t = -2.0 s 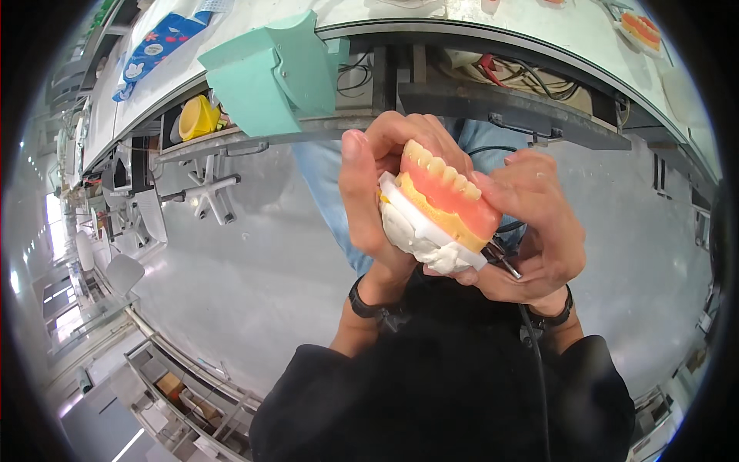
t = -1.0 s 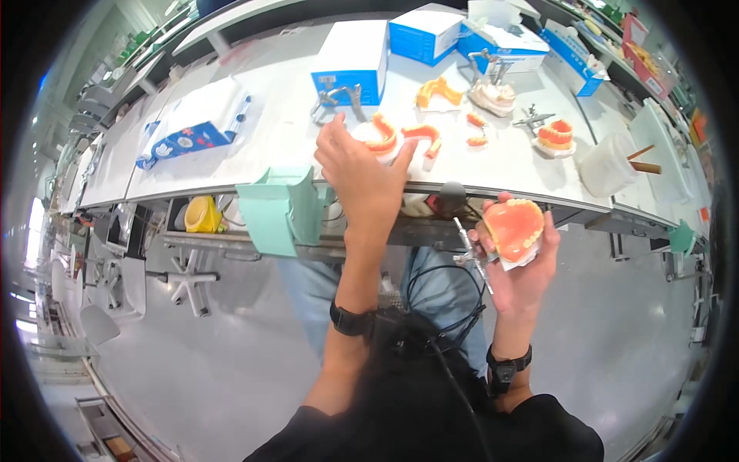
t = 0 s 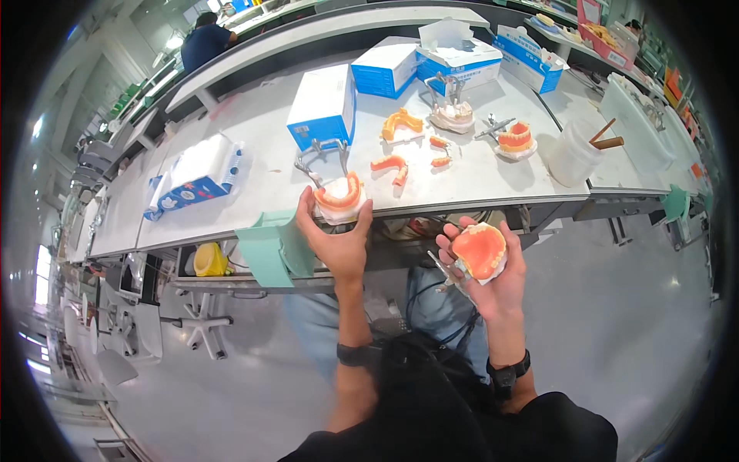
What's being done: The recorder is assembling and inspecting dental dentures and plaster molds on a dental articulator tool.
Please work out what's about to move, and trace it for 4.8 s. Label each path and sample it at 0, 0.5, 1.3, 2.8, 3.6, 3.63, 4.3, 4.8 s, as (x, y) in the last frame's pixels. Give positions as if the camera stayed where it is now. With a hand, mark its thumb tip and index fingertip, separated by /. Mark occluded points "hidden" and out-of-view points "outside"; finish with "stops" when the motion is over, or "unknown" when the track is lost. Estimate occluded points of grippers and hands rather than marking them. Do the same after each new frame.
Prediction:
upper denture on plaster cast with articulator half: (479, 252) (487, 259) (454, 266) (425, 286) (420, 294) (419, 294) (415, 299) (414, 296)
lower denture on plaster cast with articulator half: (339, 199) (300, 224) (345, 306) (430, 363) (430, 382) (430, 383) (428, 389) (428, 382)
left hand: (366, 203)/(309, 189) (275, 235)/(284, 200) (308, 341)/(324, 269) (489, 369)/(395, 327) (450, 333)/(388, 355) (449, 333)/(388, 355) (446, 339)/(386, 368) (444, 335)/(389, 362)
right hand: (508, 223)/(464, 220) (518, 234)/(469, 223) (509, 250)/(444, 218) (458, 264)/(398, 271) (415, 277)/(389, 279) (415, 278)/(389, 280) (413, 290)/(391, 274) (411, 300)/(394, 281)

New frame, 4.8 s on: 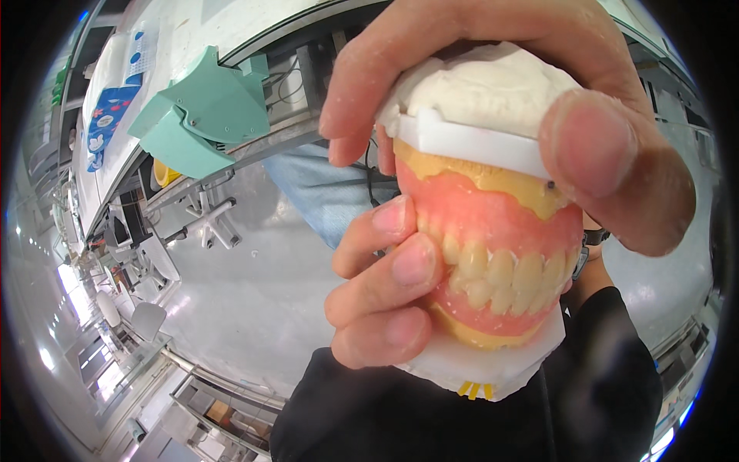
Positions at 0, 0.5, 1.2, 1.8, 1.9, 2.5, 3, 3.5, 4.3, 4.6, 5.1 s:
upper denture on plaster cast with articulator half: (488, 176) (483, 181) (490, 182) (408, 122) (403, 113) (420, 116) (431, 122) (432, 128) (426, 124) (423, 120) (454, 106)
lower denture on plaster cast with articulator half: (488, 340) (480, 342) (478, 337) (423, 266) (426, 250) (430, 247) (451, 248) (461, 247) (452, 236) (450, 244) (475, 234)
left hand: (515, 229)/(413, 304) (495, 253)/(403, 295) (469, 255)/(378, 279) (461, 240)/(357, 247) (452, 227)/(355, 239) (433, 219)/(371, 236) (445, 208)/(399, 221) (446, 204)/(412, 218) (463, 202)/(393, 198) (446, 179)/(392, 169) (343, 207)/(386, 108)
right hand: (513, 239)/(404, 115) (448, 277)/(408, 140) (402, 222)/(395, 135) (398, 177)/(389, 113) (420, 163)/(391, 109) (454, 120)/(389, 136) (408, 217)/(400, 135) (402, 185)/(388, 93) (396, 214)/(378, 100) (416, 192)/(397, 44) (444, 193)/(493, 20)

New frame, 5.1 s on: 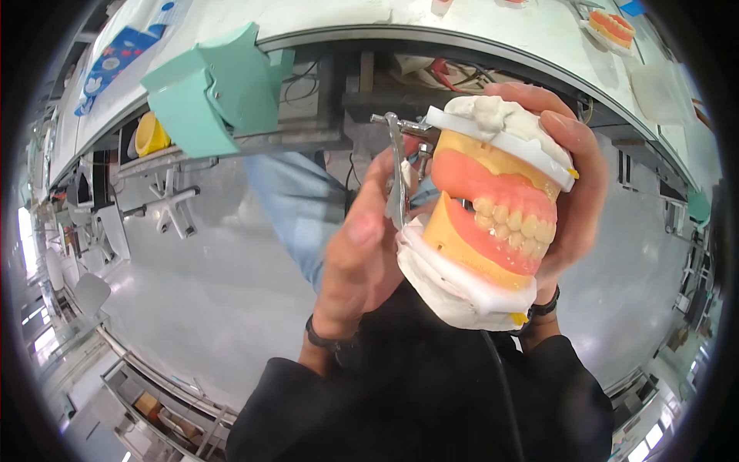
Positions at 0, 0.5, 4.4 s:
upper denture on plaster cast with articulator half: (500, 162) (468, 166) (435, 148)
lower denture on plaster cast with articulator half: (473, 268) (456, 259) (427, 259)
left hand: (377, 223)/(407, 138) (421, 241)/(353, 134) (340, 178)/(429, 174)
right hand: (470, 229)/(549, 105) (462, 270)/(520, 97) (494, 191)/(470, 69)

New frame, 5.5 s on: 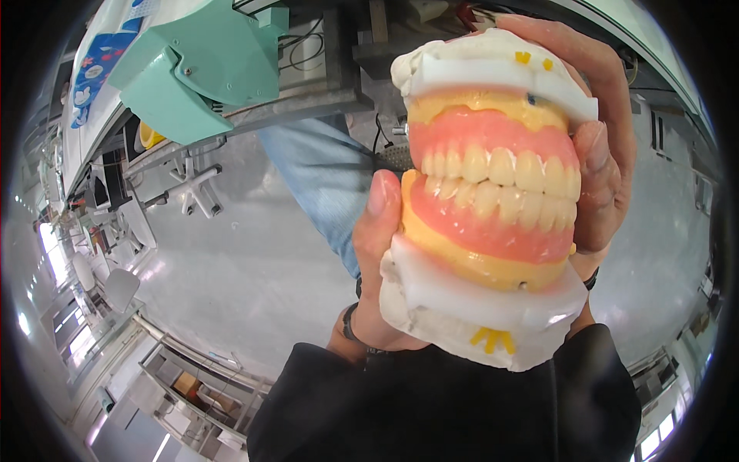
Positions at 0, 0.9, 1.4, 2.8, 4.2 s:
upper denture on plaster cast with articulator half: (494, 115) (541, 154) (510, 170) (489, 233) (480, 177)
lower denture on plaster cast with articulator half: (485, 271) (478, 277) (451, 313) (444, 364) (436, 308)
left hand: (362, 168)/(479, 155) (366, 157)/(469, 131) (524, 284)/(361, 233) (527, 321)/(372, 305) (507, 271)/(362, 275)
right hand: (619, 146)/(522, 29) (549, 304)/(507, 14) (558, 388)/(504, 51) (562, 324)/(480, 152) (408, 320)/(459, 68)

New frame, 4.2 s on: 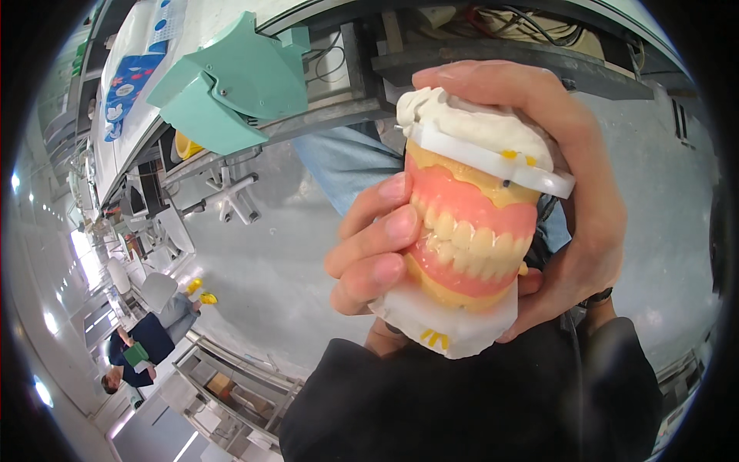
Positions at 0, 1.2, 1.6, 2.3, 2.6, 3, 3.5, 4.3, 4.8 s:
upper denture on plaster cast with articulator half: (479, 173) (492, 168) (487, 164) (489, 156) (487, 153) (498, 135) (483, 157) (457, 192) (466, 197)
lower denture on plaster cast with articulator half: (453, 297) (467, 288) (467, 283) (475, 273) (476, 269) (481, 251) (481, 271) (473, 313) (479, 325)
left hand: (524, 264)/(383, 264) (542, 232)/(427, 266) (525, 235)/(428, 253) (546, 233)/(431, 235) (548, 233)/(425, 230) (551, 223)/(425, 204) (481, 200)/(406, 125) (478, 198)/(403, 102) (443, 196)/(414, 136)
right hand: (426, 306)/(450, 80) (469, 193)/(496, 84) (461, 213)/(490, 91) (457, 265)/(475, 87) (456, 261)/(465, 87) (454, 253)/(486, 68) (457, 310)/(447, 98) (397, 204)/(416, 133) (468, 189)/(464, 145)

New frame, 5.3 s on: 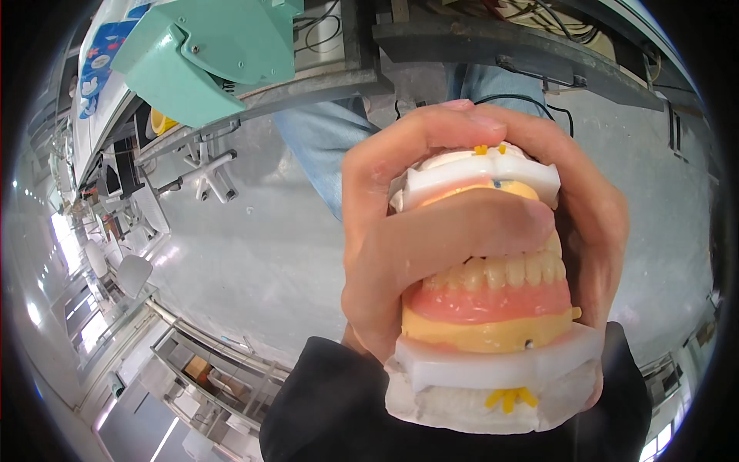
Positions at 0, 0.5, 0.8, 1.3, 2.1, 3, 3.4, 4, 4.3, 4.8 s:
upper denture on plaster cast with articulator half: (479, 196) (472, 196) (481, 188) (477, 190) (485, 195) (482, 203) (494, 193) (543, 102) (514, 104) (501, 94)
lower denture on plaster cast with articulator half: (491, 341) (487, 336) (495, 325) (490, 327) (492, 329) (490, 340) (494, 331) (465, 191) (443, 180) (419, 175)
left hand: (550, 251)/(524, 187) (572, 251)/(557, 201) (556, 234)/(545, 182) (544, 241)/(552, 199) (542, 263)/(503, 205) (556, 276)/(511, 217) (549, 245)/(494, 181) (515, 293)/(419, 102) (488, 240)/(405, 105) (412, 231)/(393, 110)
right hand: (519, 281)/(508, 128) (555, 355)/(528, 120) (533, 293)/(520, 108) (532, 392)/(516, 108) (520, 381)/(524, 110) (505, 397)/(543, 156) (466, 359)/(509, 125) (462, 255)/(567, 26) (512, 232)/(527, 29) (543, 149)/(495, 38)

